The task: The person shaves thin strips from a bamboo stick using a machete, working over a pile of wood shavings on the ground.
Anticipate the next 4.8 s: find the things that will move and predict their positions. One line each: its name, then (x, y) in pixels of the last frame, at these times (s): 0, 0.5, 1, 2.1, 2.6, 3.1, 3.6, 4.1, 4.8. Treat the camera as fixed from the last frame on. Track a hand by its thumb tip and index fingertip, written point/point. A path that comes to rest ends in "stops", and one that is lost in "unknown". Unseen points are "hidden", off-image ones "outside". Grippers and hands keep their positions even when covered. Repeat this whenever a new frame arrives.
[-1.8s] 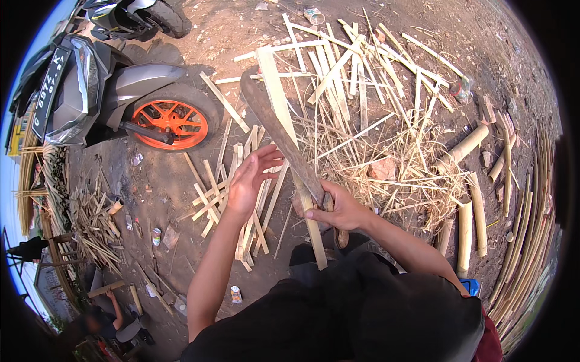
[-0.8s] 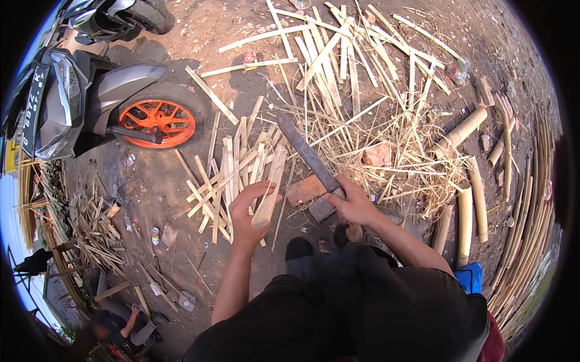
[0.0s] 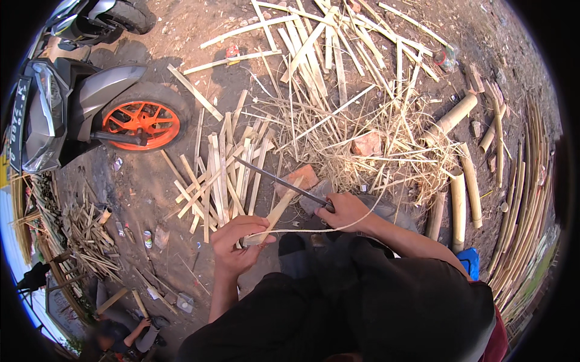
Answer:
machete with wooden handle: (290, 186) (264, 210) (259, 221) (279, 197) (274, 213) (285, 193) (296, 191) (294, 197) (297, 188)
left hand: (276, 239)/(266, 226) (276, 247)/(268, 240) (269, 247)/(275, 241) (277, 236)/(271, 231) (277, 245)/(273, 240) (281, 248)/(282, 241) (285, 246)/(282, 242) (277, 245)/(273, 241) (273, 239)/(272, 234)
right hand: (319, 211)/(329, 203) (306, 218)/(319, 223) (310, 230)/(326, 232) (319, 207)/(334, 209) (317, 216)/(328, 219) (319, 198)/(333, 201) (319, 198)/(334, 202) (328, 200)/(343, 203) (331, 192)/(344, 196)

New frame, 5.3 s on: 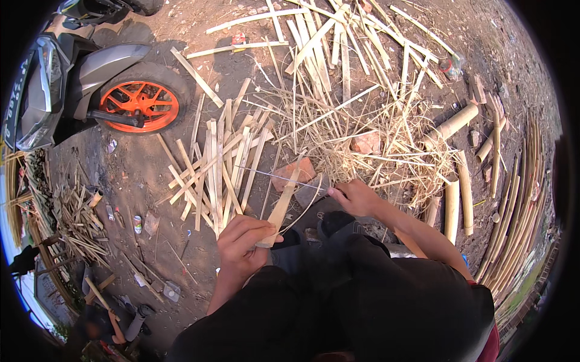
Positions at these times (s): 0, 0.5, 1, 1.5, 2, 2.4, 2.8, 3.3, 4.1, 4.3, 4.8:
machete with wooden handle: (292, 181) (288, 204) (291, 186) (287, 193) (302, 179) (271, 194) (295, 189) (327, 178) (291, 179) (284, 183) (291, 184)
flat bamboo stick: (282, 205) (282, 206) (276, 197) (287, 202) (286, 201) (286, 201) (286, 202) (277, 198) (276, 189) (273, 193) (280, 198)
left hand: (267, 236)/(272, 229) (264, 244)/(278, 234) (264, 229)/(262, 222) (278, 240)/(283, 233) (271, 235)/(280, 227) (272, 237)/(283, 229) (276, 239)/(282, 233) (264, 226)/(264, 219) (269, 227)/(267, 221) (243, 223)/(258, 230) (252, 233)/(261, 237)
right hand: (330, 192)/(341, 198) (328, 206)/(340, 212) (328, 194)/(339, 201) (324, 197)/(334, 202) (332, 185)/(345, 192) (311, 200)/(326, 203) (329, 198)/(339, 206) (351, 181)/(365, 191) (321, 193)/(333, 203) (315, 196)/(327, 204) (317, 193)/(333, 201)

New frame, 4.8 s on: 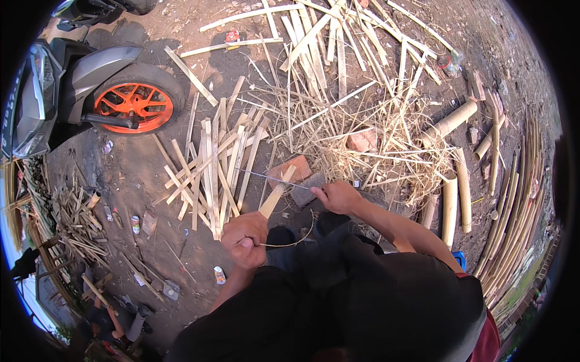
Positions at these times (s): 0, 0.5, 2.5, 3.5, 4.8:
machete with wooden handle: (285, 182) (280, 185) (291, 187) (299, 131) (297, 124)
flat bamboo stick: (271, 201) (264, 201) (261, 198) (284, 150) (237, 169)
left hand: (243, 237)/(253, 240) (245, 236)/(255, 239) (231, 229)/(241, 232) (322, 262)/(323, 250) (232, 169)/(231, 161)
right hand: (311, 191)/(328, 199) (313, 195)/(328, 200) (325, 201)/(338, 205) (292, 166)/(294, 165) (308, 164)/(323, 164)

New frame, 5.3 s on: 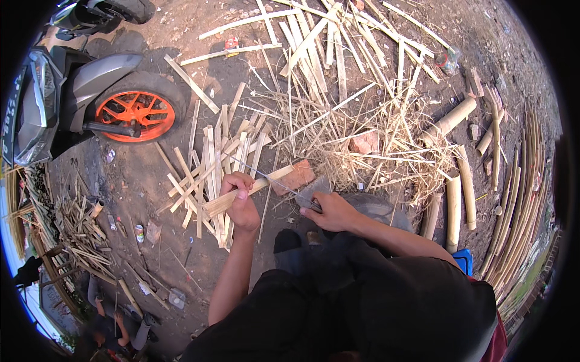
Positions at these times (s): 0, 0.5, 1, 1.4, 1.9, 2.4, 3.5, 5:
machete with wooden handle: (276, 183) (288, 178) (281, 177) (268, 182) (304, 173) (279, 178) (278, 183) (304, 180)
flat bamboo stick: (251, 188) (245, 186) (242, 185) (244, 187) (244, 189) (245, 193) (260, 193) (243, 203)
left hand: (241, 189)/(243, 188) (184, 199)/(201, 209) (195, 194)/(212, 204) (196, 195)/(213, 206) (187, 199)/(204, 209) (190, 209)/(206, 218) (226, 218)/(241, 215) (216, 214)/(216, 231)
right hand: (303, 210)/(316, 205) (307, 189)/(323, 200) (314, 191)/(327, 201) (306, 188)/(319, 196) (321, 182)/(335, 188) (313, 187)/(329, 195) (314, 195)/(326, 204) (325, 184)/(342, 191)

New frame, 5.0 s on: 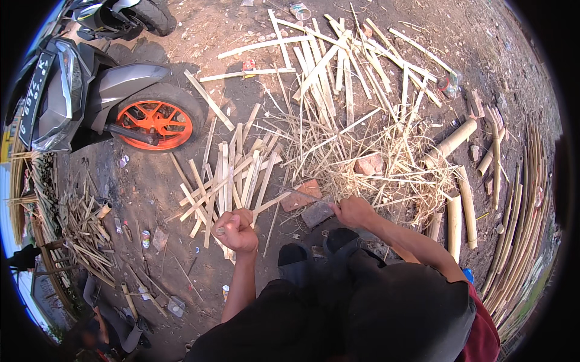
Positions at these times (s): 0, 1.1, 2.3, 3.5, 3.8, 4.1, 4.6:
machete with wooden handle: (313, 197) (306, 209) (333, 201) (307, 187) (277, 187) (276, 185) (295, 180)
flat bamboo stick: (258, 210) (265, 211) (269, 213) (271, 206) (277, 205) (283, 202) (282, 204)
left hand: (233, 218)/(231, 233) (240, 214)/(238, 229) (237, 216)/(239, 232) (250, 210)/(250, 200) (260, 213)/(254, 206) (270, 208)/(264, 207) (275, 211)/(265, 208)
right hand: (332, 201)/(347, 209) (334, 218)/(347, 221) (358, 211)/(368, 221) (336, 207)/(346, 222) (310, 208)/(318, 222) (310, 207)/(315, 221) (315, 196)/(321, 213)

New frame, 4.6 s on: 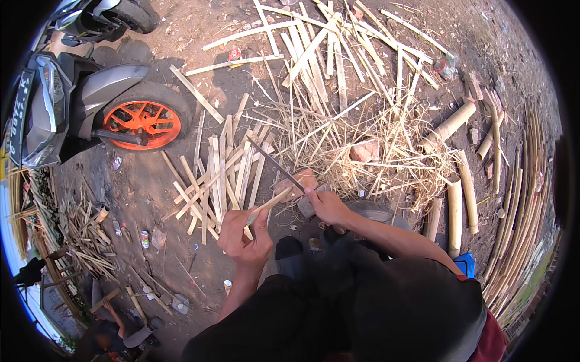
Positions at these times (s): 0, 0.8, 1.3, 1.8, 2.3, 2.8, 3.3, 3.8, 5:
machete with wooden handle: (285, 173) (285, 170) (238, 166) (226, 172) (225, 164) (236, 168) (225, 160) (223, 179) (318, 187)
flat bamboo stick: (270, 204) (265, 200) (270, 194) (277, 190) (280, 190) (280, 190) (283, 189) (288, 196) (278, 195)
left hand: (263, 210)/(253, 209) (261, 222)/(252, 198) (259, 208)/(250, 202) (270, 206)/(260, 198) (273, 206)/(263, 199) (271, 207)/(264, 203) (275, 206)/(270, 201) (281, 211)/(275, 206) (261, 211)/(252, 206)
right hand: (307, 189)/(315, 206) (313, 187)/(322, 215) (298, 205)/(303, 219) (298, 211)/(302, 221) (299, 208)/(307, 221) (298, 202)/(308, 217) (299, 202)/(307, 216) (304, 214)/(308, 216) (341, 197)/(353, 209)

